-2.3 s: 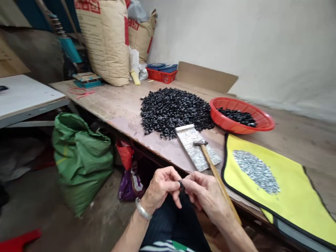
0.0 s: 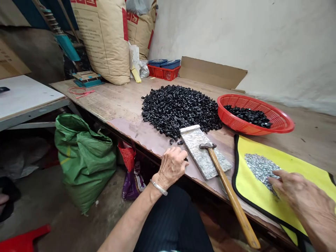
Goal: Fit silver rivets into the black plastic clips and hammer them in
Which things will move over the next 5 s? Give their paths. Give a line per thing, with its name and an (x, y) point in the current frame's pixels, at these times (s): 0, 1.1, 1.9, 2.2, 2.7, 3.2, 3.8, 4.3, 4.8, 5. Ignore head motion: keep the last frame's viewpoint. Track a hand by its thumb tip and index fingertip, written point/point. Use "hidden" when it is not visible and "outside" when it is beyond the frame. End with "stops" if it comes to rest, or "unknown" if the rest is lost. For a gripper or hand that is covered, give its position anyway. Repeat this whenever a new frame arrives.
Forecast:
wooden-handled hammer: (224, 180) (224, 180) (224, 180) (224, 180) (224, 180) (224, 180) (233, 186) (227, 175) (221, 176) (220, 175)
black plastic clip: (186, 160) (204, 187) (193, 189) (193, 190) (194, 185) (200, 173) (195, 156) (195, 157) stops
small silver rivet: hidden hidden hidden (196, 186) (196, 183) (202, 172) (197, 156) (196, 157) hidden hidden
left hand: (186, 161)/(186, 162) (210, 190)/(202, 184) (200, 192)/(195, 191) (201, 192)/(196, 192) (202, 188)/(198, 188) (205, 173)/(198, 173) (197, 157)/(194, 155) (195, 160)/(193, 156) stops

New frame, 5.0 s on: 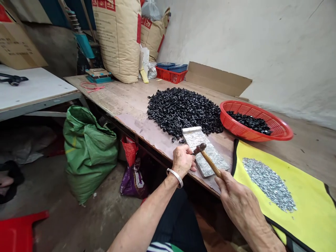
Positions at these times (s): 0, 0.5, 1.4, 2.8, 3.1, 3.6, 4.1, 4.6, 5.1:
wooden-handled hammer: (217, 172) (228, 172) (225, 189) (224, 189) (224, 189) (224, 189) (224, 189) (223, 184) (222, 172)
black plastic clip: (193, 154) (193, 153) (190, 158) (191, 167) (192, 169) (197, 170) (200, 168) (193, 154) (192, 153)
left hand: (196, 158)/(193, 155) (195, 157)/(192, 154) (193, 160)/(190, 158) (196, 169)/(192, 168) (196, 172)/(193, 171) (201, 175)/(196, 170) (205, 170)/(198, 168) (197, 157)/(191, 154) (196, 156)/(192, 153)
right hand: (219, 177)/(216, 173) (226, 173)/(224, 171) (211, 154)/(208, 156) (194, 165)/(196, 169) (195, 167)/(197, 167) (199, 171)/(203, 172) (204, 167)/(208, 168) (218, 182)/(224, 184) (217, 174)/(222, 183)

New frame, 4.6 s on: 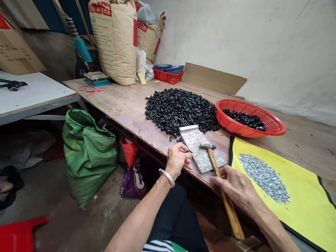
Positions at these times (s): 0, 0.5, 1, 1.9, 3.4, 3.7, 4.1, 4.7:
wooden-handled hammer: (220, 179) (218, 167) (221, 164) (218, 164) (222, 169) (216, 171) (217, 176) (220, 181)
black plastic clip: (190, 151) (189, 151) (190, 151) (191, 151) (190, 152) (190, 152) (186, 172) (187, 186)
left hand: (194, 154)/(188, 151) (194, 153)/(189, 151) (192, 154)/(189, 150) (191, 155)/(188, 150) (191, 156)/(189, 152) (192, 154)/(189, 148) (186, 176)/(183, 161) (186, 187)/(184, 175)
right hand: (215, 177)/(221, 179) (213, 169)/(218, 178) (218, 167)/(215, 164) (218, 170)/(217, 164) (215, 174)/(217, 164) (212, 173)/(212, 170) (217, 174)/(216, 176) (191, 195)/(189, 190)

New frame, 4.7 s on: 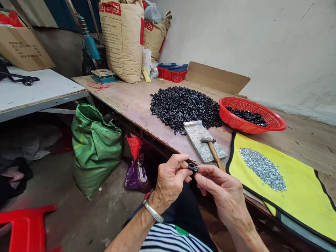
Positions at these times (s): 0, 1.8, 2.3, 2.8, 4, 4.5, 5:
black plastic clip: hidden hidden (183, 136) (184, 145) (188, 167) (186, 169) (186, 171)
left hand: (191, 169)/(189, 159) (177, 132)/(178, 132) (185, 136)/(182, 134) (187, 144)/(181, 144) (191, 169)/(185, 166) (190, 172)/(183, 168) (189, 174)/(183, 170)
right hand: (196, 175)/(194, 172) (259, 165)/(257, 168) unknown

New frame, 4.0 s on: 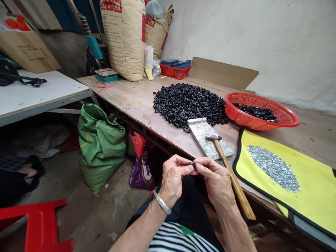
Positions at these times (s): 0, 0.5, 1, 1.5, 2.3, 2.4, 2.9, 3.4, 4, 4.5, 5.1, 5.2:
black plastic clip: (193, 165) (190, 167) (190, 169) (188, 166) (189, 169) (192, 167) (192, 167) (190, 167) (189, 167) (189, 166) (183, 163) (183, 163)
left hand: (196, 167)/(189, 164) (195, 170)/(188, 166) (193, 172)/(187, 168) (191, 167)/(188, 164) (193, 169)/(190, 167) (194, 169)/(192, 167) (193, 168)/(191, 167) (191, 166)/(189, 166) (191, 167)/(188, 167) (190, 166)/(186, 165) (185, 163)/(181, 162) (185, 163)/(181, 162)
right hand: (196, 163)/(196, 163) (194, 166)/(196, 168) (192, 167)/(194, 171) (190, 165)/(193, 168) (193, 166)/(197, 169) (194, 165)/(199, 169) (194, 165)/(199, 169) (192, 165)/(195, 169) (192, 165)/(195, 168) (192, 164)/(194, 164) (221, 163)/(224, 164) (221, 164)/(224, 165)

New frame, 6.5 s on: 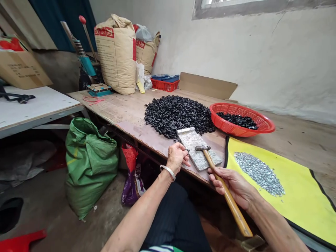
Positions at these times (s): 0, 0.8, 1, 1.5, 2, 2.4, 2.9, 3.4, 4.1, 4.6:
wooden-handled hammer: (218, 178) (221, 178) (219, 173) (219, 179) (219, 180) (221, 180) (221, 181) (222, 180) (212, 165) (209, 166)
left hand: (192, 150)/(186, 150) (190, 150)/(186, 148) (191, 150)/(186, 148) (191, 149)/(186, 148) (189, 157)/(185, 156) (193, 157)/(187, 155) (187, 152)/(183, 149) (191, 149)/(186, 147) (189, 151)/(187, 149) (189, 151)/(187, 149)
right hand: (212, 169)/(211, 172) (212, 169)/(216, 175) (211, 168)/(216, 176) (209, 168)/(213, 169) (210, 170)/(216, 175) (211, 171)/(215, 175) (211, 171)/(214, 174) (213, 171)/(215, 173) (213, 169)/(211, 167) (215, 168)/(211, 163)

